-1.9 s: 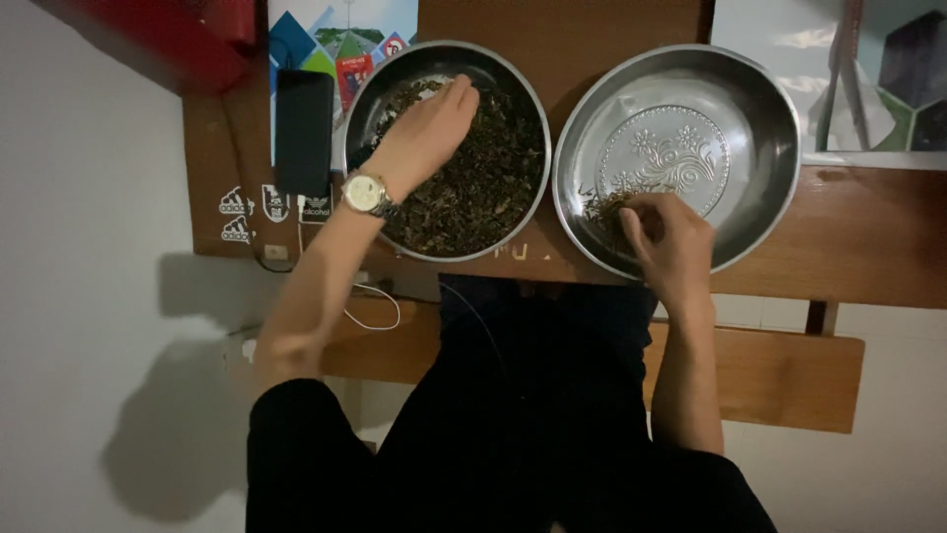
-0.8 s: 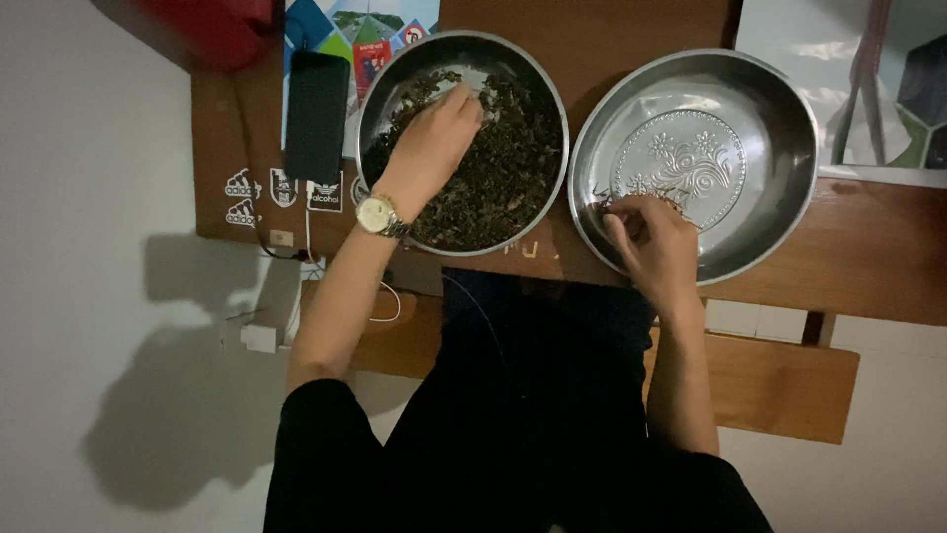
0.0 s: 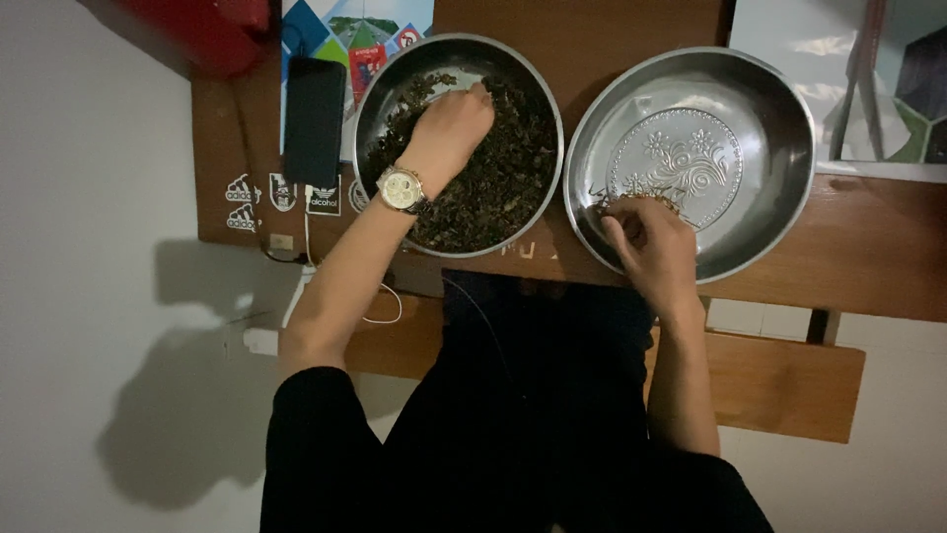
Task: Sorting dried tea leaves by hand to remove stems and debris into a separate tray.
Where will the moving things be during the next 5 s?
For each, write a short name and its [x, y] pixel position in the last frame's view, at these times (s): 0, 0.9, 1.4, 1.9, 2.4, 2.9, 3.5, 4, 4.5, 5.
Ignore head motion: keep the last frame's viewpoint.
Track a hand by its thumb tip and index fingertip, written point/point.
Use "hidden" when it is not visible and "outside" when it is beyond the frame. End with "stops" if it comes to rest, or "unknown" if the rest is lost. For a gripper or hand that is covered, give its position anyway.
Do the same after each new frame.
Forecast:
small dried tea stem: hidden [530, 192] [556, 213] [592, 204] hidden hidden hidden hidden hidden hidden
left hand: [456, 119]/[472, 121] [525, 187]/[525, 182] [549, 207]/[552, 212] [539, 205]/[543, 213] [529, 221]/[531, 228] [556, 246]/[555, 256] [508, 218]/[509, 224] [448, 192]/[444, 196] [407, 211]/[428, 192] [415, 207]/[434, 201]
right hand: [608, 219]/[612, 217] [561, 217]/[568, 208] [557, 213]/[555, 211] [597, 204]/[595, 206] [686, 204]/[680, 211] [560, 260]/[569, 250] [624, 229]/[617, 235] [678, 206]/[679, 231] [665, 208]/[666, 229] [657, 209]/[657, 225]

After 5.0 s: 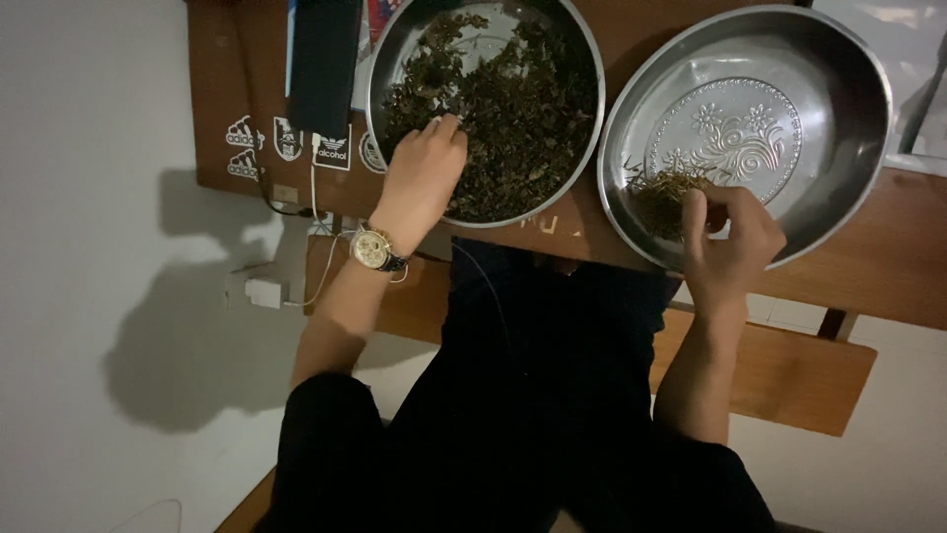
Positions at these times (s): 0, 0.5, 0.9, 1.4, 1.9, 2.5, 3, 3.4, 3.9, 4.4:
left hand: [429, 162]/[451, 157] [433, 160]/[453, 155] [429, 152]/[453, 140] [469, 132]/[462, 138] [467, 153]/[457, 141] [464, 147]/[461, 130] [464, 149]/[466, 143] [456, 158]/[462, 151] [448, 159]/[465, 148] [445, 148]/[458, 143]

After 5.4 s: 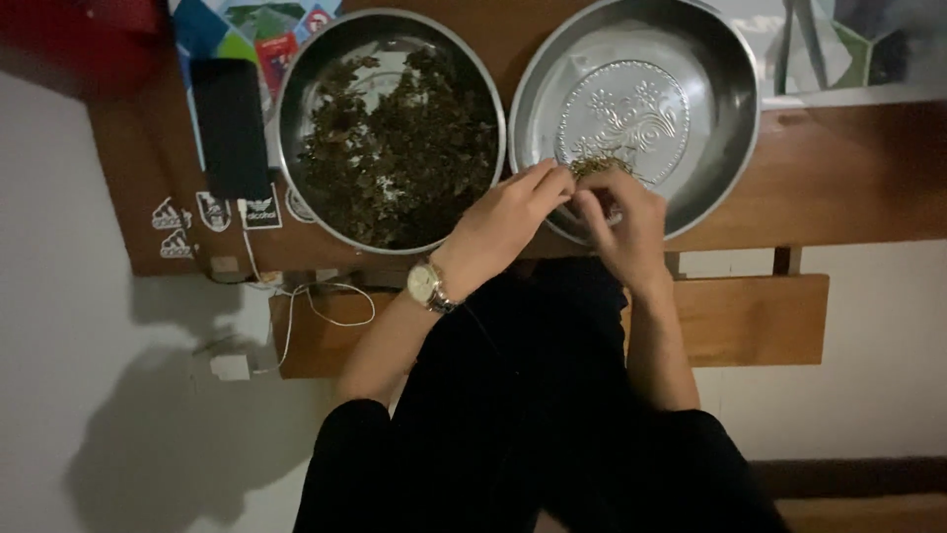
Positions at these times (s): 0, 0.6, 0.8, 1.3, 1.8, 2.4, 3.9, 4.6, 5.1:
left hand: [570, 196]/[568, 191] [609, 195]/[632, 148] [592, 168]/[618, 150] [479, 150]/[492, 144] [243, 160]/[195, 130] [261, 166]/[178, 145] [254, 123]/[167, 97] [249, 104]/[238, 72] [257, 124]/[181, 103]
right hand: [577, 189]/[574, 187] [616, 177]/[609, 179] [616, 170]/[614, 171] [616, 166]/[616, 170] [603, 169]/[602, 176] [596, 169]/[598, 178] [590, 172]/[591, 181] stops

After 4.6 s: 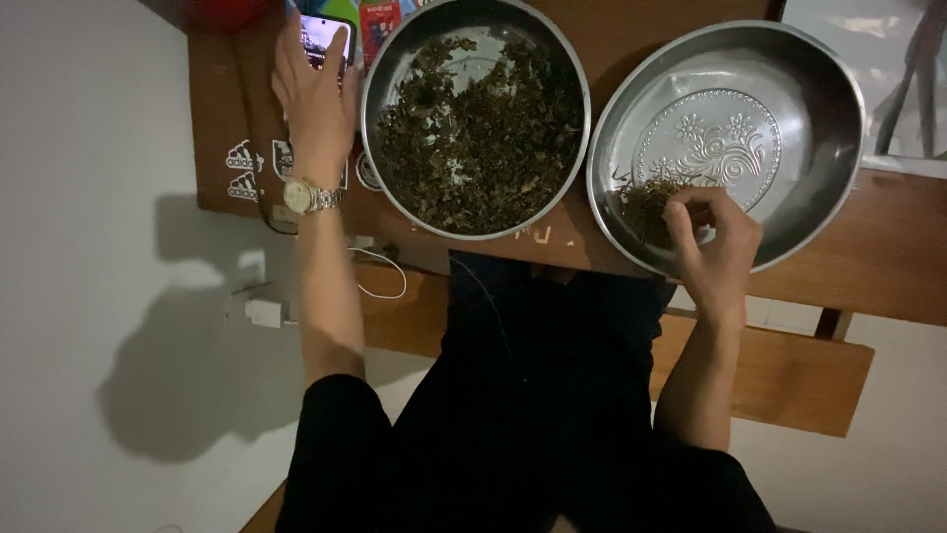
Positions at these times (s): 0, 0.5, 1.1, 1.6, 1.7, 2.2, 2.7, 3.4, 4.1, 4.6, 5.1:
black smartphone: [323, 80] [319, 79] [304, 72] [296, 75] [296, 74] [298, 73] [311, 74] [319, 80] [321, 89] stops
left hand: [348, 66]/[345, 35] [348, 87]/[286, 54] [339, 81]/[282, 71] [334, 84]/[280, 86] [334, 83]/[281, 88] [334, 85]/[284, 87] [344, 82]/[291, 76] [350, 87]/[300, 74] [449, 130]/[441, 114] [456, 137]/[449, 120] [455, 124]/[439, 129]
right hand: [673, 200]/[672, 205] [669, 199]/[667, 204] [665, 197]/[666, 203] [666, 197]/[666, 204] [667, 197]/[666, 205] [670, 196]/[669, 206] [668, 197]/[668, 205] [618, 176]/[625, 170] [519, 145]/[526, 135] [536, 181]/[541, 171] [555, 220]/[562, 204]

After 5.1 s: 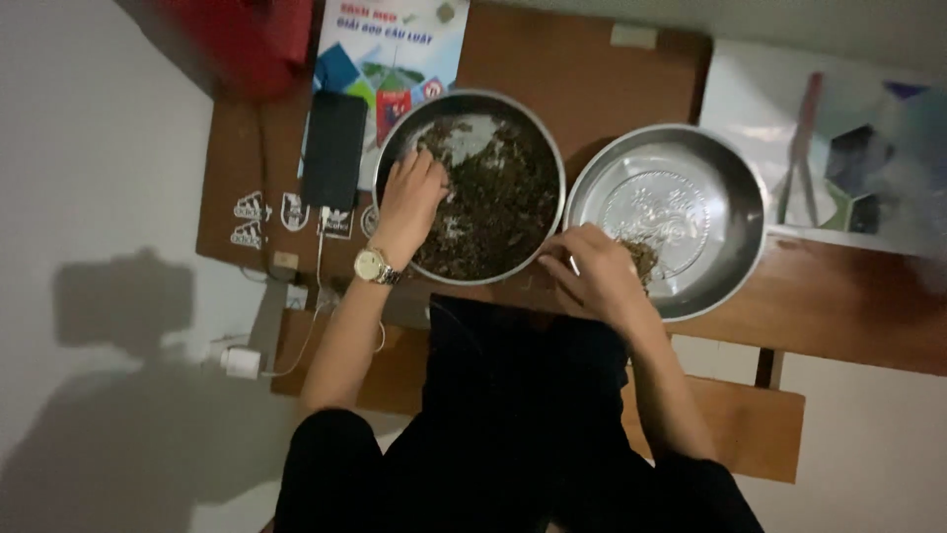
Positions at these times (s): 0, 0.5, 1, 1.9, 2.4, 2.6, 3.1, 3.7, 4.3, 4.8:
left hand: [452, 182]/[438, 186] [441, 186]/[435, 189] [413, 202]/[430, 182] [440, 204]/[438, 202] [421, 223]/[422, 221] [425, 224]/[427, 217] [425, 226]/[421, 223] [415, 226]/[412, 222] [459, 174]/[452, 169] [479, 128]/[472, 135]
right hand: [539, 261]/[545, 248] [551, 271]/[555, 258] [554, 272]/[559, 262] [541, 255]/[542, 241] [478, 184]/[477, 175] [462, 175]/[465, 172] [472, 169]/[464, 176] [468, 163]/[473, 168] [619, 229]/[619, 226] [638, 252]/[650, 244]

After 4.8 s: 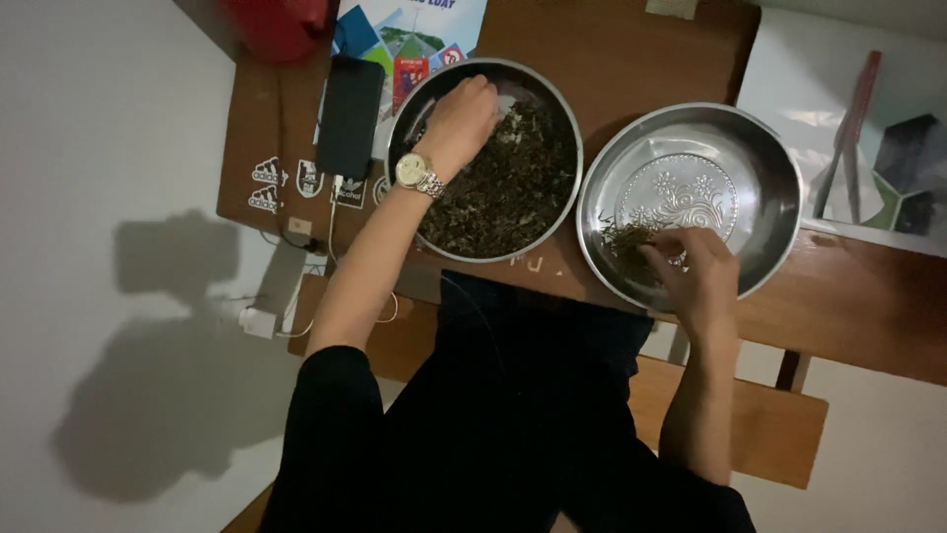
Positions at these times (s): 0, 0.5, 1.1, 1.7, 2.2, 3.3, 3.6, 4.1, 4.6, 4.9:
left hand: [493, 110]/[486, 117] [478, 114]/[491, 117] [480, 112]/[496, 110] [522, 130]/[511, 129] [529, 159]/[516, 145] [525, 144]/[521, 147] [511, 147]/[508, 159] [502, 152]/[497, 172] [531, 146]/[526, 146] [500, 144]/[517, 149]
right hand: [645, 248]/[657, 242] [656, 254]/[663, 248] [652, 257]/[659, 250] [643, 257]/[653, 252] [640, 256]/[650, 249] [636, 257]/[644, 250] [616, 256]/[627, 244] [615, 255]/[623, 247] [618, 257]/[626, 249] [623, 262]/[630, 252]

